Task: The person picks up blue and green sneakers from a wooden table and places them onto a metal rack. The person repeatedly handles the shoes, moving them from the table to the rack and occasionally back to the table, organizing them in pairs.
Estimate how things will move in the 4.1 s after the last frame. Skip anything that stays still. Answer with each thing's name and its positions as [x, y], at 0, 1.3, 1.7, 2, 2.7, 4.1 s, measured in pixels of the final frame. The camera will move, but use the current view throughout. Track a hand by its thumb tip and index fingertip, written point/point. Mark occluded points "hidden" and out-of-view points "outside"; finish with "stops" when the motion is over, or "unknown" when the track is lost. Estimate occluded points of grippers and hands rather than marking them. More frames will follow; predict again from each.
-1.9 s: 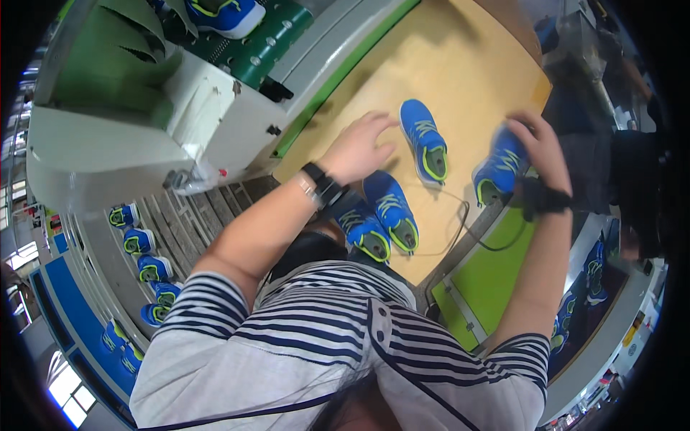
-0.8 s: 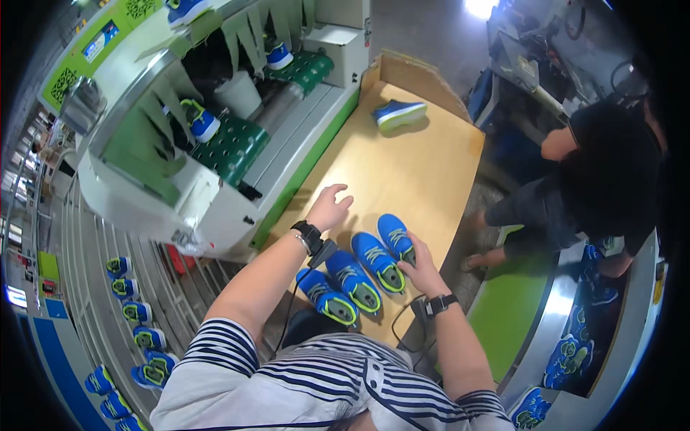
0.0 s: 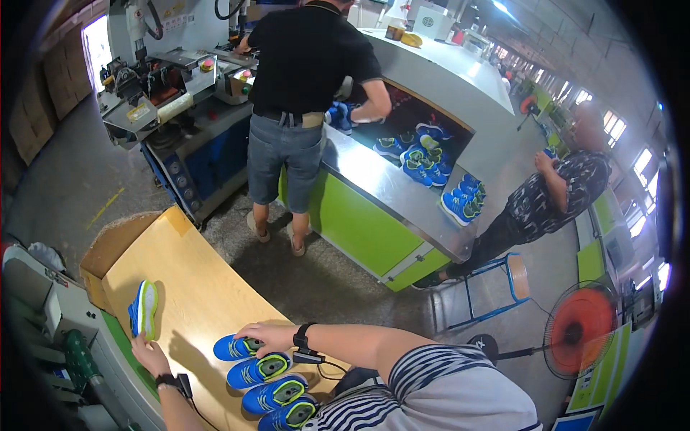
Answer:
blue and green sneaker: [143, 310] [207, 387] [229, 428] [222, 429] [230, 428] [230, 428]
blue and green sneaker: hidden hidden [207, 188] [207, 188] [173, 347] [244, 314]
left hand: [152, 343]/[142, 332] [214, 385]/[187, 384] outside [231, 420]/[219, 421] [254, 412]/[234, 406] [246, 410]/[219, 406]
right hand: [261, 357]/[236, 336] [267, 344]/[243, 326] [264, 344]/[241, 326] [263, 342]/[243, 324] [187, 331]/[164, 332] [263, 313]/[244, 294]

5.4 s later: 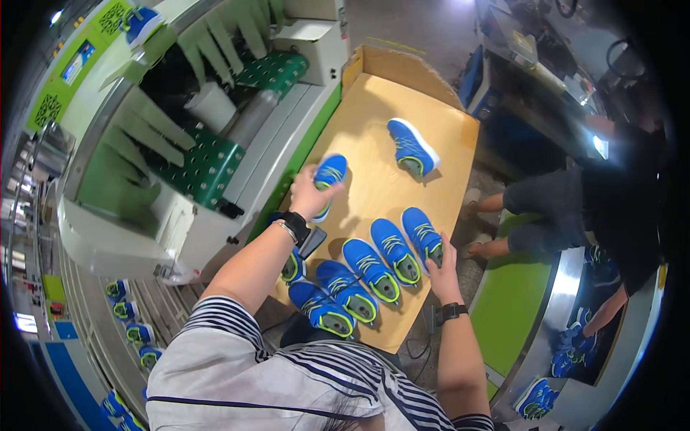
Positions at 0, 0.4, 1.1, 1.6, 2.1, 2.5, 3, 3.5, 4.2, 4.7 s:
blue and green sneaker: [424, 237] [428, 212] [239, 75] [239, 75] [239, 75] hidden hidden hidden hidden hidden
blue and green sneaker: [327, 183] [298, 182] [175, 159] [175, 159] [175, 159] [175, 159] hidden hidden hidden hidden
blue and green sneaker: [413, 148] [413, 148] [402, 133] [446, 236] [402, 223] [404, 222] [408, 224] [409, 226] [417, 231] [421, 238]
left hand: [339, 191]/[315, 165] [307, 181]/[290, 163] [285, 272]/[291, 250] [296, 293]/[297, 279] [358, 298]/[359, 269] [355, 290]/[357, 261] [354, 289]/[356, 261] [354, 289]/[356, 261] [368, 298]/[365, 270] [346, 171]/[340, 154]
right hand: [429, 263]/[444, 234] [435, 233]/[451, 198] [380, 139]/[396, 104] [464, 244]/[460, 222] [403, 254]/[411, 238] [404, 249]/[420, 217] [406, 250]/[421, 217] [407, 251]/[422, 218] [420, 253]/[436, 223] [424, 262]/[439, 231]

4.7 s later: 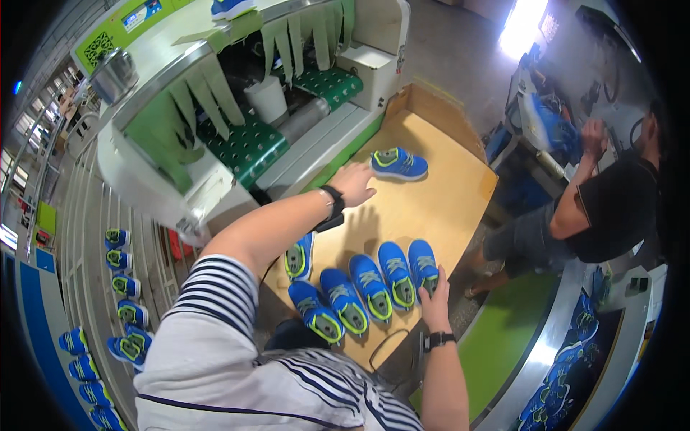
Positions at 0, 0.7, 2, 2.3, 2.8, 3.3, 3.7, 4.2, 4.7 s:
blue and green sneaker: [424, 267] [424, 267] [424, 267] [424, 267] [432, 266] [319, 56] [293, 75] stops
blue and green sneaker: hidden [409, 132] [365, 293] [358, 270] [245, 126] [229, 125] stops
left hand: [373, 192]/[372, 175] [371, 175]/[355, 181] [316, 276]/[321, 241] [360, 296]/[330, 248] [271, 124]/[228, 118] [325, 266]/[322, 232] [309, 277]/[308, 245] [309, 269]/[306, 237] [310, 264]/[308, 234]
right hand: [422, 292]/[442, 267] [421, 295]/[442, 269] [375, 318]/[384, 276] [343, 323]/[364, 279] [434, 284]/[452, 263] [342, 70]/[347, 42] [397, 162]/[392, 147] [401, 306]/[416, 284] [432, 215]/[443, 201]

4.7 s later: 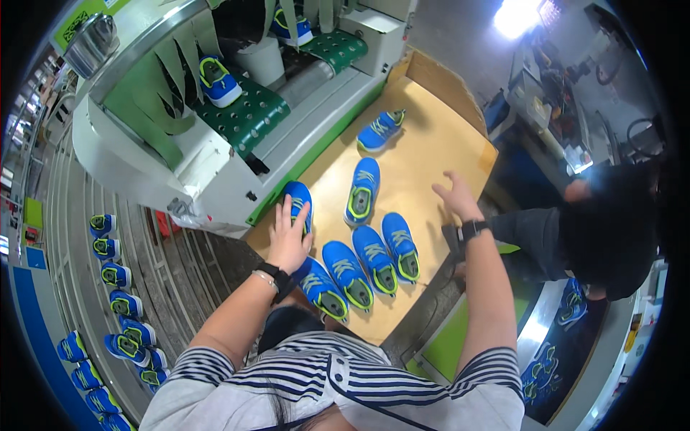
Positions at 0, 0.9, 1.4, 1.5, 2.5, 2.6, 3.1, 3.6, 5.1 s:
blue and green sneaker: [381, 130] [450, 256] [384, 267] [325, 270] [96, 240] [93, 221] [97, 209] stops
blue and green sneaker: hidden hidden hidden hidden [462, 150] [462, 150] [462, 150] [462, 150] [432, 249]
left hand: [309, 237]/[306, 205] [306, 237]/[304, 205] [388, 293]/[373, 233] [334, 297]/[314, 238] [106, 225]/[93, 241] [102, 206]/[91, 227] [111, 197]/[98, 215] [179, 252]/[182, 252] [447, 258]/[440, 235]
right hand: [434, 187]/[445, 173] [451, 252]/[458, 254] [432, 277]/[433, 261] [427, 262]/[438, 246] [419, 253]/[433, 236] [424, 258]/[440, 244] [417, 267]/[441, 260] [409, 265]/[425, 255] [444, 278]/[444, 265]

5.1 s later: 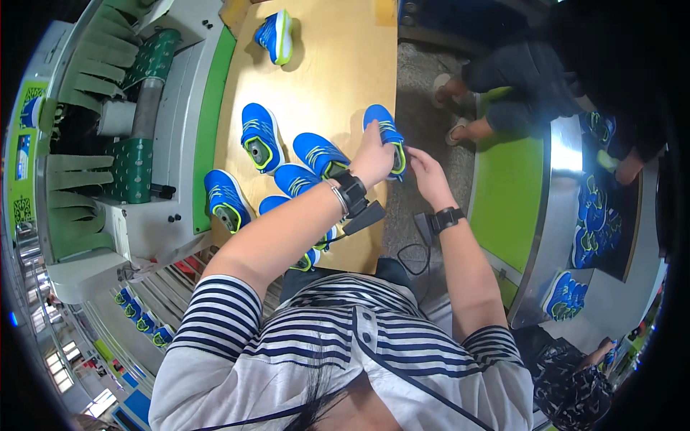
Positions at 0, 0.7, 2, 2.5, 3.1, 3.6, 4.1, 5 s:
blue and green sneaker: [385, 138] [239, 171] [207, 312] [144, 271] [201, 269] [222, 314] [240, 362] [229, 379]
left hand: [392, 143]/[374, 121] [242, 199]/[226, 157] [200, 323]/[187, 318] [132, 286]/[129, 289] [183, 289]/[179, 290] [217, 333]/[203, 337] [240, 374]/[225, 376] [230, 397]/[225, 389]
right hand: [412, 163]/[405, 148] [328, 170]/[335, 139] [362, 145]/[365, 126] [369, 146]/[379, 128] [330, 144]/[340, 125] [315, 146]/[319, 127] [257, 204]/[247, 180] [198, 371]/[186, 356]

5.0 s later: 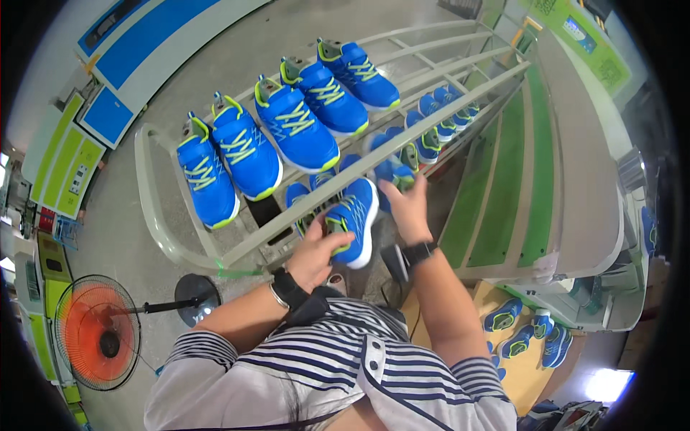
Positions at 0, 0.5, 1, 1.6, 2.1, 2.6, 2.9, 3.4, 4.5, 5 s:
blue and green sneaker: [353, 221] [488, 149] [475, 35] hidden hidden hidden hidden hidden hidden hidden
blue and green sneaker: [390, 164] [522, 152] [509, 42] [478, 39] stops
blue and green sneaker: [295, 127] [295, 127] [295, 127] [295, 127] [295, 127] [295, 127] [295, 127] [295, 127] [483, 371] [487, 389]
blue and green sneaker: [327, 97] [327, 97] [327, 97] [327, 97] [327, 97] [327, 97] [327, 97] [327, 97] [516, 273] [485, 365]
left hand: [352, 236]/[343, 209] [493, 179]/[472, 134] [493, 47]/[467, 28] [464, 12]/outside [253, 61]/[276, 26] [213, 58]/[222, 43] [249, 67]/[256, 52] [266, 39]/[284, 33] [532, 198]/[523, 181] [479, 369]/[482, 353]
right hand: [383, 182]/[405, 174] [509, 168]/[537, 161] [505, 44]/[519, 41] [509, 24]/[509, 19] [352, 63]/[347, 34] [367, 77]/[361, 39] [375, 87]/[376, 52] [310, 129]/[321, 86] [478, 391]/[497, 377] [481, 404]/[501, 392]

